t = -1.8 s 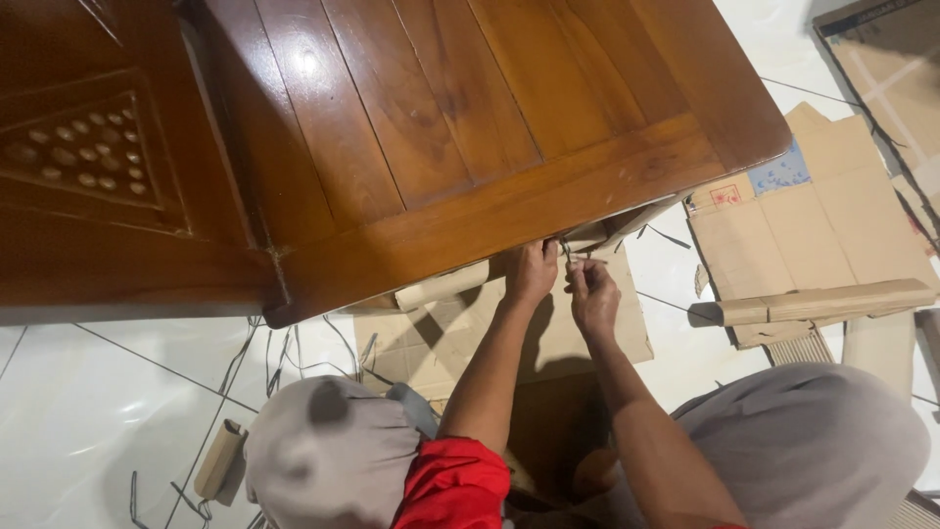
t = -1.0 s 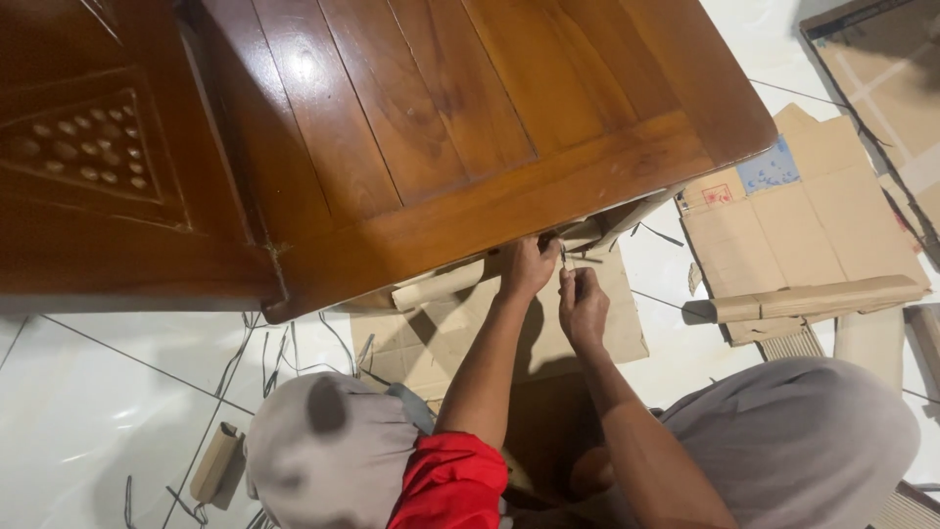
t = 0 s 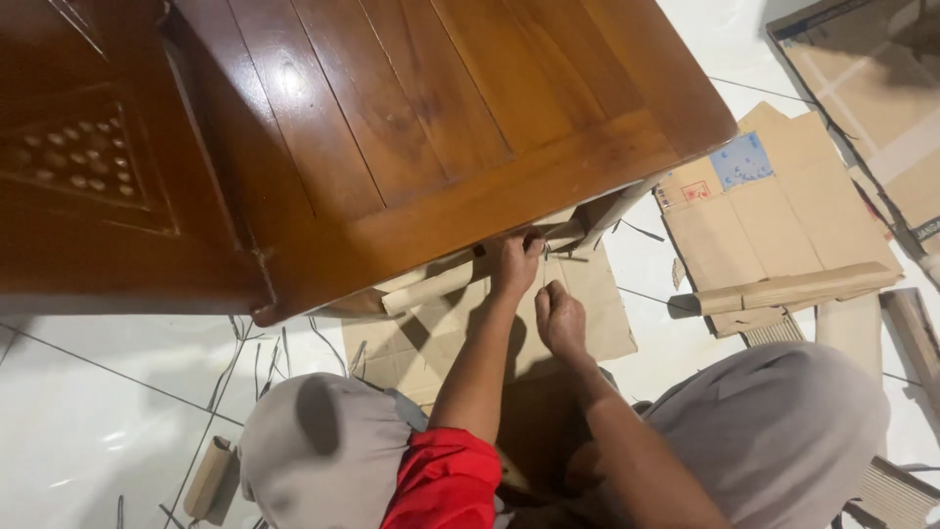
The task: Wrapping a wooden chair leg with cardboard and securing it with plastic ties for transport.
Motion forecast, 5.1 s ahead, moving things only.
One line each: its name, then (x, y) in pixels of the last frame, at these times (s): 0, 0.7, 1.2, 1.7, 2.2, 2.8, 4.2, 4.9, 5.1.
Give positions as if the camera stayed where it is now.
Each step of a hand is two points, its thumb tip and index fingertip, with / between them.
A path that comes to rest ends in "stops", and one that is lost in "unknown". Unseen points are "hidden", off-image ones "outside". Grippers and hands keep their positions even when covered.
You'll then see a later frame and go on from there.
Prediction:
black plastic tie: hidden hidden hidden hidden hidden hidden (277, 388) (290, 383) (371, 361)
long black plastic strap: hidden hidden hidden (343, 358) (351, 349) (384, 351) (391, 360) stops
left hand: (540, 246)/(539, 243) (489, 317)/(489, 317) (448, 344)/(449, 344) (363, 381)/(362, 382) (344, 390)/(343, 382) (356, 366)/(348, 363) (332, 389)/(309, 384) (325, 387)/(307, 383) (375, 357)/(368, 352)
right hand: (539, 293)/(542, 302) (504, 338)/(510, 342) (452, 353)/(460, 355) (398, 373)/(413, 376) (405, 364)/(414, 363) (418, 340)/(426, 342) (413, 383)/(423, 374) (433, 360)/(434, 366) (424, 345)/(428, 346)

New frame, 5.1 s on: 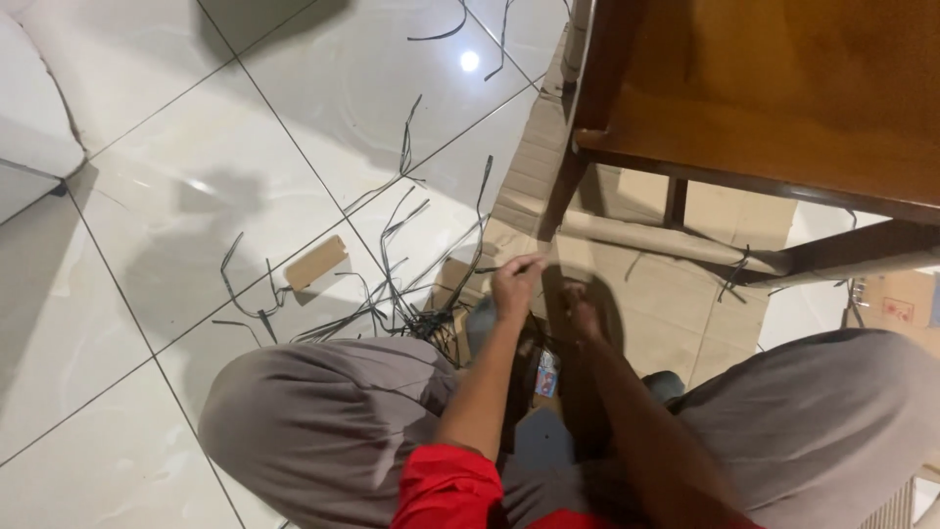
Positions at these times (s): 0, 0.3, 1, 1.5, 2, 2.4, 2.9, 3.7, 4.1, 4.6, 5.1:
black plastic tie: (538, 262) (596, 282) (669, 335) (705, 311) (687, 293) (680, 293) (661, 290) (661, 257) (648, 274) (650, 265) (645, 275)
rolled cardboard sleeve: (670, 242) (670, 242) (670, 242) (690, 240) (671, 244) (677, 244) (677, 239) stops
left hand: (544, 260)/(539, 254) (589, 296)/(583, 286) (614, 351)/(608, 353) (684, 269)/(699, 227) (670, 256)/(671, 228) (676, 253)/(672, 228) (674, 247)/(681, 211) (672, 241)/(683, 224) (669, 237)/(681, 223) (673, 219)/(662, 213) (685, 211)/(663, 218)
right hand: (567, 284)/(562, 289) (619, 269)/(605, 266) (714, 290)/(691, 283) (712, 319)/(697, 314) (691, 302)/(678, 297) (687, 297)/(673, 308) (665, 301)/(660, 313) (671, 249)/(668, 245) (685, 238)/(673, 239) (673, 224)/(666, 240) (678, 223)/(669, 241)

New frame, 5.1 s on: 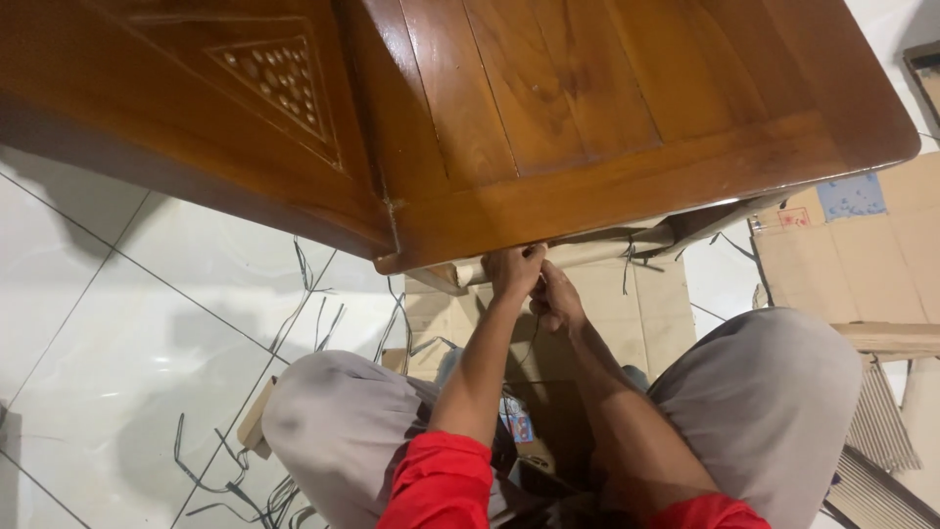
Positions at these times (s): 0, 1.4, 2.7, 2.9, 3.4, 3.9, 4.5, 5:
black plastic tie: (536, 316) (541, 265) (550, 240) (546, 257) (549, 278) (524, 280) (514, 285) (522, 278)
left hand: (541, 244)/(531, 253) (545, 243)/(545, 243) (533, 242)/(536, 240) (535, 235)/(544, 241) (545, 244)/(550, 252) (524, 242)/(528, 247) (527, 244)/(529, 259) (526, 249)/(523, 269)
right hand: (542, 256)/(542, 276) (547, 270)/(541, 269) (557, 237)/(555, 249) (561, 270)/(552, 273) (552, 294)/(553, 297) (538, 303)/(531, 297) (539, 294)/(516, 291) (534, 284)/(531, 289)

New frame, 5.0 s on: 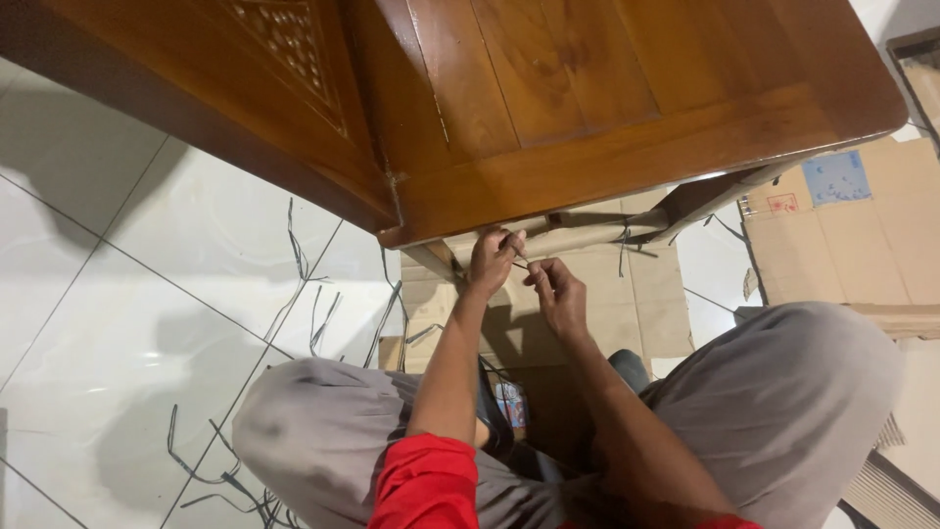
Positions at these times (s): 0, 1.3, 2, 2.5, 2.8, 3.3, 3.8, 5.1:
black plastic tie: (520, 263) (530, 243) (519, 250) stops
left hand: (523, 234)/(521, 255) (517, 245)/(515, 240) (517, 253)/(517, 247) (520, 246)/(521, 240) (520, 236)/(517, 238) (523, 242)/(521, 239) (495, 229)/(491, 228) (506, 227)/(504, 230)
right hand: (532, 268)/(529, 273) (555, 247)/(556, 251) (527, 251)/(532, 249) (531, 255)/(526, 253) (531, 248)/(528, 257) (530, 241)/(531, 252) (524, 261)/(518, 255) (525, 262)/(523, 263)

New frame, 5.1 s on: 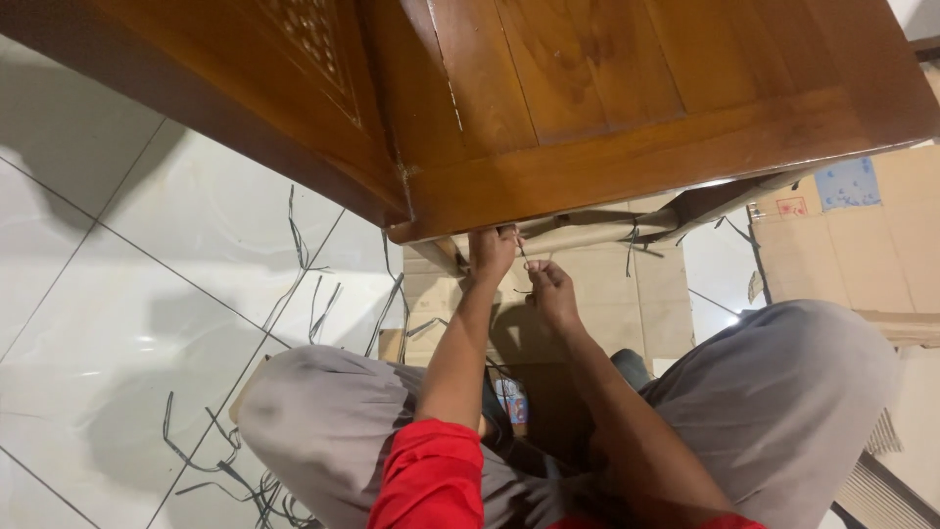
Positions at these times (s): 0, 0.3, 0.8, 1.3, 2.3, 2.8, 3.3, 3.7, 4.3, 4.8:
left hand: (512, 228)/(510, 231) (514, 233)/(514, 234) (517, 231)/(516, 235) (520, 253)/(522, 246) (514, 254)/(515, 251) (518, 250)/(519, 247) (519, 254)/(520, 250) (521, 253)/(519, 251) (513, 244)/(515, 241) (511, 240)/(512, 240)
right hand: (531, 265)/(529, 266) (533, 247)/(535, 248) (521, 247)/(522, 253) (526, 250)/(532, 255) (527, 253)/(528, 251) (530, 253)/(529, 254) (527, 247)/(534, 253) (528, 249)/(534, 254) (531, 264)/(533, 267) (531, 282)/(533, 282)

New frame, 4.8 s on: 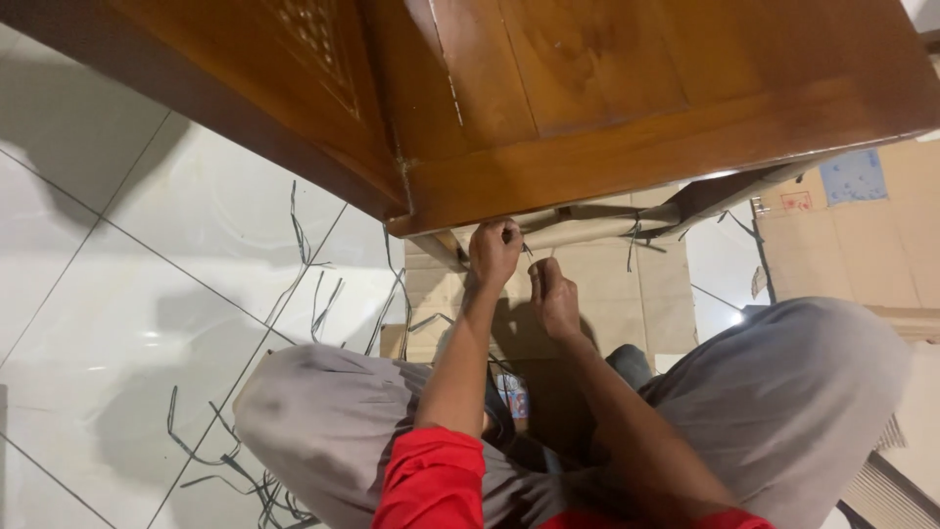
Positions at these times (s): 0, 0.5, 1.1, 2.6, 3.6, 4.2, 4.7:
black plastic tie: hidden hidden hidden (362, 384) (340, 328) (407, 300) (462, 293)
left hand: (513, 230)/(514, 231) (516, 233)/(517, 232) (503, 251)/(508, 243) (390, 367)/(386, 365) (362, 341)/(345, 339) (427, 312)/(423, 308) (454, 304)/(453, 303)
right hand: (532, 272)/(535, 272) (535, 293)/(539, 291) (537, 354)/(543, 354) (439, 375)/(450, 374) (440, 372)/(446, 376) (490, 305)/(490, 311) (500, 321)/(505, 331)

